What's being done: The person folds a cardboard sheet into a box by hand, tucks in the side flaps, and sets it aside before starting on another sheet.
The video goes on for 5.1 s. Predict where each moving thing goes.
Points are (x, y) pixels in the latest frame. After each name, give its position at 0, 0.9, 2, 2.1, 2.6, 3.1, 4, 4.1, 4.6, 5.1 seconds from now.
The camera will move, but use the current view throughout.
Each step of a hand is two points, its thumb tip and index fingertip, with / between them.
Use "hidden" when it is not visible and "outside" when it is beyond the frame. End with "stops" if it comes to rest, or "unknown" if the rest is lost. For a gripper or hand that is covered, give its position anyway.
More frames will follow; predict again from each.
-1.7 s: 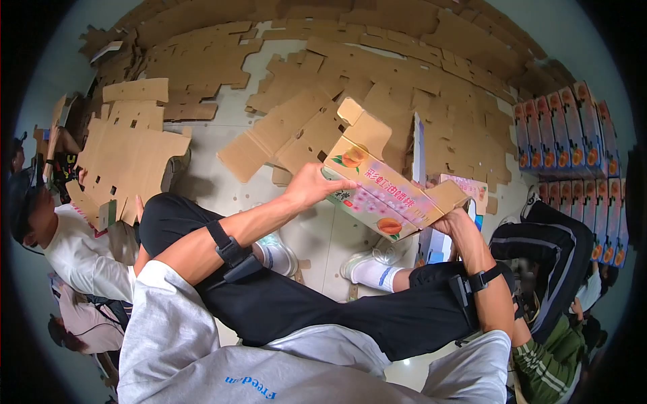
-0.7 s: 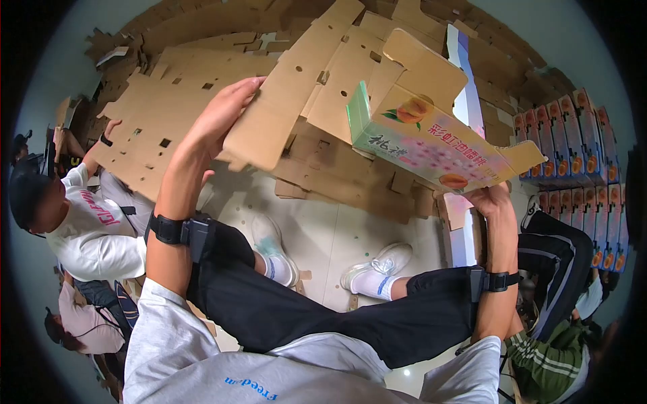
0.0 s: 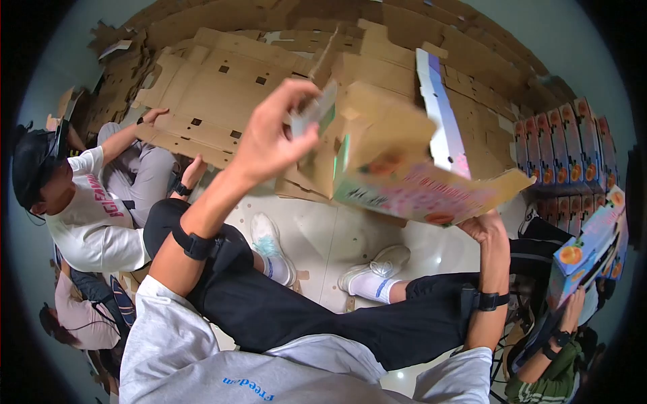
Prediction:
printed cardboard peach box: (404, 136) (418, 115) (361, 178) (360, 180) (361, 179) (362, 177) (368, 168) (369, 165) (414, 184) (412, 177)
left hand: (317, 127)/(315, 95) (364, 176)/(355, 134) (318, 208)/(315, 201) (315, 212)/(308, 209) (320, 208)/(316, 207) (320, 205)/(317, 205) (334, 190)/(323, 190) (331, 177)/(322, 179) (321, 312)/(291, 216) (297, 290)/(269, 212)
right hand: (462, 187)/(449, 183) (481, 191)/(467, 173) (388, 223)/(389, 222) (388, 227)/(387, 229) (393, 225)/(394, 223) (395, 220)/(396, 216) (390, 194)/(404, 192) (393, 187)/(409, 184) (414, 343)/(461, 296) (421, 315)/(485, 256)

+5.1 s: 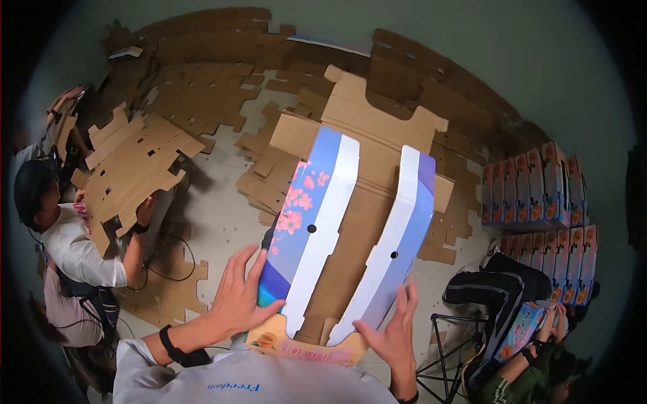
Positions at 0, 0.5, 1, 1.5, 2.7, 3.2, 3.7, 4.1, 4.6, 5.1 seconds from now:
printed cardboard peach box: (352, 232) (340, 258) (289, 359) (350, 266) (364, 274) (330, 270) (326, 264) (331, 262) (325, 269) (335, 265)
left hand: (276, 295)/(264, 248) (311, 314)/(304, 308) (343, 198)/(339, 165) (340, 186)/(328, 174) (302, 161)/(312, 163) (309, 190)/(328, 166) (316, 164)/(321, 161) (325, 169)/(324, 158) (319, 181)/(325, 157) (314, 275)/(334, 236)
right hand: (357, 320)/(399, 285) (332, 317)/(344, 318) (380, 207)/(395, 186) (380, 201)/(387, 195) (431, 198)/(419, 189) (425, 212)/(421, 212) (423, 208)/(418, 210) (426, 211)/(429, 205) (401, 201)/(427, 188) (356, 272)/(394, 243)

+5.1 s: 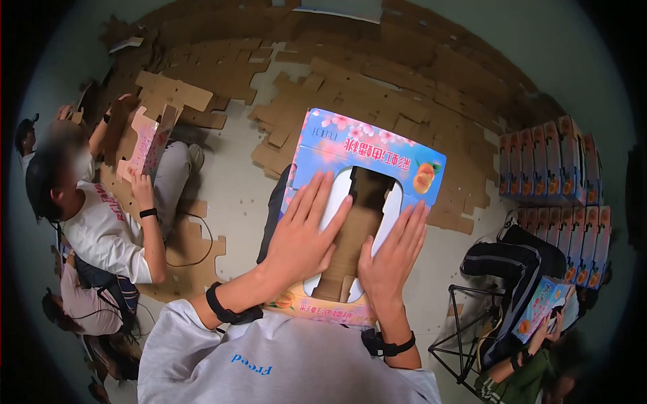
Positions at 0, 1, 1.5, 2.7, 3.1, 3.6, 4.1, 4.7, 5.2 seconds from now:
printed cardboard peach box: (354, 217) (356, 222) (350, 218) (431, 241) (424, 218) (400, 284) stops
printed cardboard peach box: (374, 106) (374, 106) (374, 106) (374, 106) (374, 106) (343, 124) (332, 139) (366, 206) (315, 188)
left hand: (330, 241)/(349, 198) (312, 202)/(290, 165) (313, 207)/(298, 170) (301, 221)/(313, 212) (286, 238)/(298, 226) (306, 244)/(313, 237) (323, 220)/(321, 200) (291, 236)/(286, 200) (238, 217)/(225, 173)
right hand: (372, 237)/(412, 205) (416, 217)/(416, 201) (419, 215)/(413, 204) (394, 251)/(393, 250) (383, 228)/(385, 230) (390, 186)/(387, 192) (423, 225)/(414, 209) (319, 293)/(319, 294) (418, 264)/(412, 250)

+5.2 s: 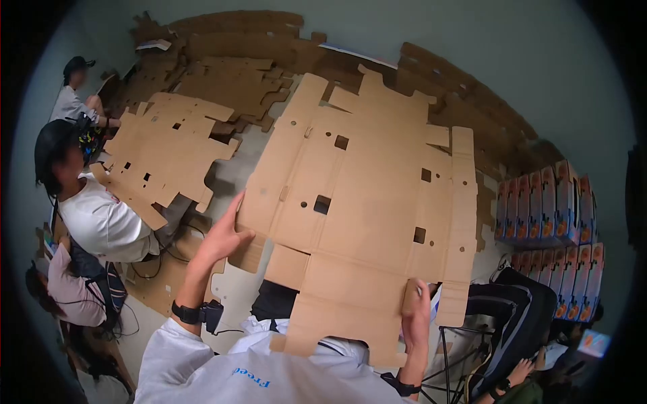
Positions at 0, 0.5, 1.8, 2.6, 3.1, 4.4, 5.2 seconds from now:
printed cardboard peach box: (369, 207) (369, 215) (378, 208) (391, 210) (379, 213) (360, 209) (399, 218)
left hand: (253, 236)/(246, 191) (291, 259)/(312, 226) (315, 293)/(332, 270) (318, 293)/(331, 275) (325, 297)/(339, 279) (227, 246)/(237, 235) (340, 310)/(352, 304)
right hand: (419, 294)/(413, 282) (387, 279)/(393, 275) (380, 296)/(390, 307) (428, 328)/(445, 304) (429, 309)/(425, 289) (397, 276)/(430, 250) (395, 277)/(425, 250)

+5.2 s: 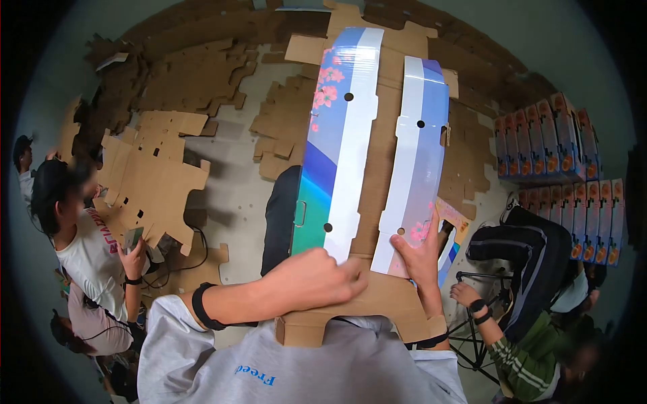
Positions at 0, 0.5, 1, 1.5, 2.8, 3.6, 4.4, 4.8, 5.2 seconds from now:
printed cardboard peach box: (374, 177) (371, 185) (368, 187) (372, 176) (372, 181) (360, 211) (353, 226) (348, 235) (354, 238)
left hand: (336, 287)/(348, 277) (335, 278)/(335, 280) (319, 288)/(346, 274) (323, 268)/(292, 232) (308, 250)/(299, 221) (295, 291)/(292, 269) (338, 296)/(336, 285) (337, 174)/(332, 134) (312, 141)/(304, 132)
right hand: (393, 237)/(422, 203) (393, 238)/(422, 203) (398, 237)/(423, 204) (409, 237)/(429, 209) (421, 242)/(425, 220) (408, 280)/(420, 260) (354, 288)/(363, 280) (397, 167)/(403, 141) (417, 158)/(415, 147)

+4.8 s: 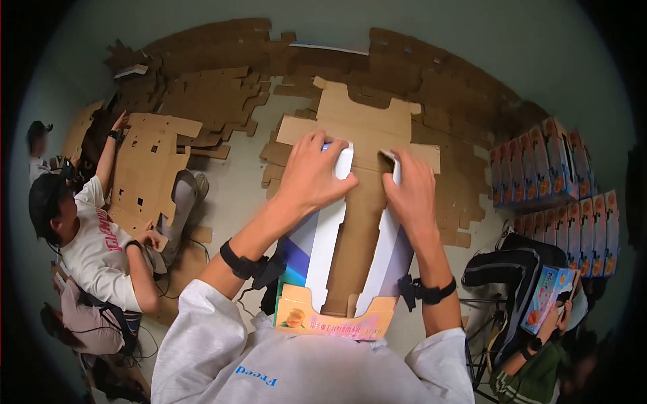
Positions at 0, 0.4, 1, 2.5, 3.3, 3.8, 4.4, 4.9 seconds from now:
printed cardboard peach box: (352, 227) (356, 229) (360, 223) (358, 241) (360, 239) (359, 242) (361, 237) (358, 229)
left hand: (345, 175)/(343, 145) (328, 149)/(321, 143) (327, 131)/(331, 124) (324, 162)/(340, 161) (319, 163)/(336, 162) (324, 165)/(337, 154) (340, 278)/(330, 271) (328, 271)/(335, 258)
right hand: (392, 174)/(397, 154) (407, 164)/(406, 158) (415, 147)/(412, 137) (426, 225)/(419, 217) (430, 206)/(427, 224) (418, 207)/(424, 205) (363, 271)/(368, 271) (356, 271)/(368, 273)

